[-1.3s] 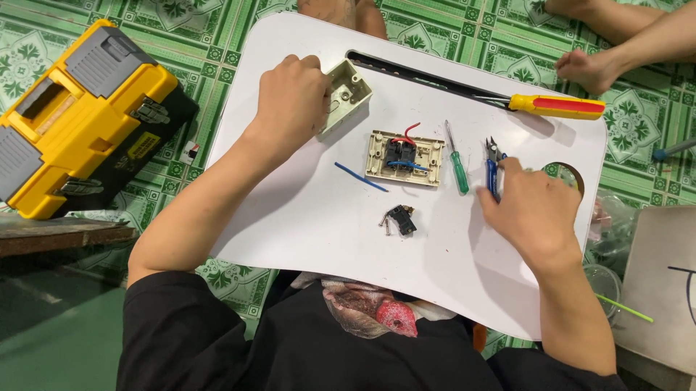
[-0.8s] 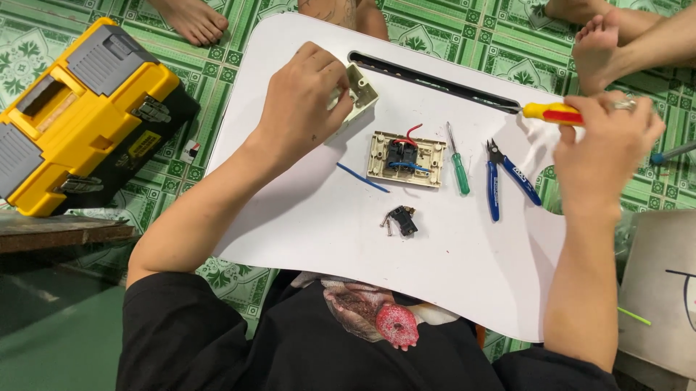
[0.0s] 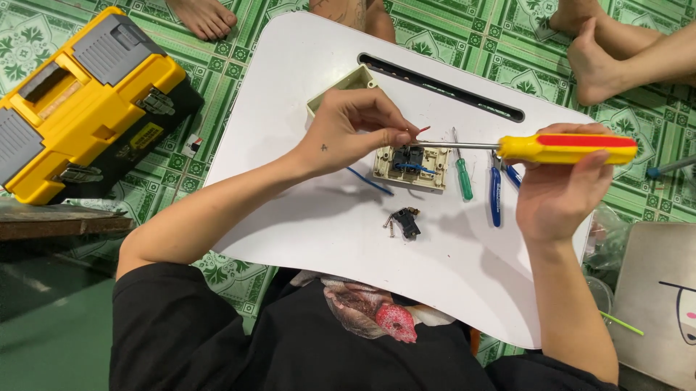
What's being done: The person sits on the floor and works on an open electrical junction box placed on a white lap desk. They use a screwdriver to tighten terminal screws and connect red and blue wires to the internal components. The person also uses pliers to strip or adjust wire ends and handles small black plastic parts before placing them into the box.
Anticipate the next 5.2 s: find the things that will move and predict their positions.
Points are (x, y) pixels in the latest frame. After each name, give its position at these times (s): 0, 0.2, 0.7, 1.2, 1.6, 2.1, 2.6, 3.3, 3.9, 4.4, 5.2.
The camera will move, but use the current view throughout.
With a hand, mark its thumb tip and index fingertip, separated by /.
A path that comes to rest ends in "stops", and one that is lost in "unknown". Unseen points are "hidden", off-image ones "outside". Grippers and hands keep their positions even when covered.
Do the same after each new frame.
large yellow and red screwdriver: (538, 149) (535, 150) (530, 158) (574, 173) (509, 168) (483, 165) (479, 170) (455, 168) (474, 152) (467, 158) (472, 149)
left hand: (405, 142)/(403, 130) (403, 145)/(399, 133) (401, 142)/(402, 132) (408, 181)/(421, 129) (398, 172)/(420, 123) (399, 174)/(411, 135) (398, 174)/(408, 134) (397, 173)/(407, 135) stops
right hand: (603, 151)/(580, 129) (602, 160)/(578, 131) (577, 178)/(577, 140) (592, 178)/(583, 140) (506, 175)/(508, 134) (435, 172)/(459, 137) (423, 175)/(427, 163) (418, 175)/(428, 168) (423, 172)/(427, 164) stops

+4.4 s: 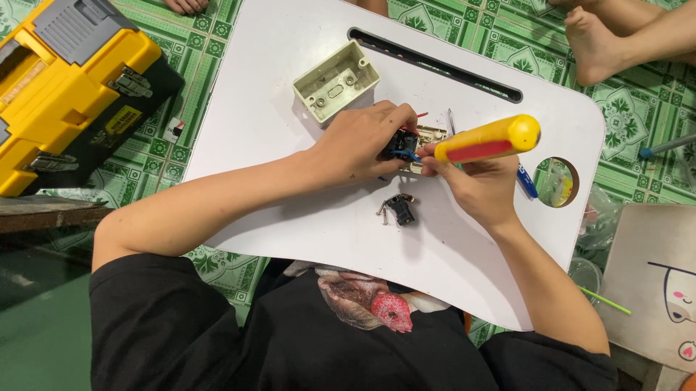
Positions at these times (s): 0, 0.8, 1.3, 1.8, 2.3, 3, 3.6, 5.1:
large yellow and red screwdriver: (472, 144) (478, 135) (495, 138) (487, 146) (478, 137) (476, 128) (473, 141) (471, 151)
left hand: (396, 160)/(409, 124) (398, 162)/(408, 125) (397, 162)/(408, 128) (398, 161)/(402, 139) (402, 160)/(409, 142) (404, 163)/(412, 147) stops
right hand: (423, 161)/(428, 154) (423, 159)/(430, 148) (426, 156)/(447, 146) (425, 159)/(439, 149) (419, 157)/(430, 153) (447, 149)/(458, 115) (489, 144)/(508, 100) (494, 141)/(502, 110)

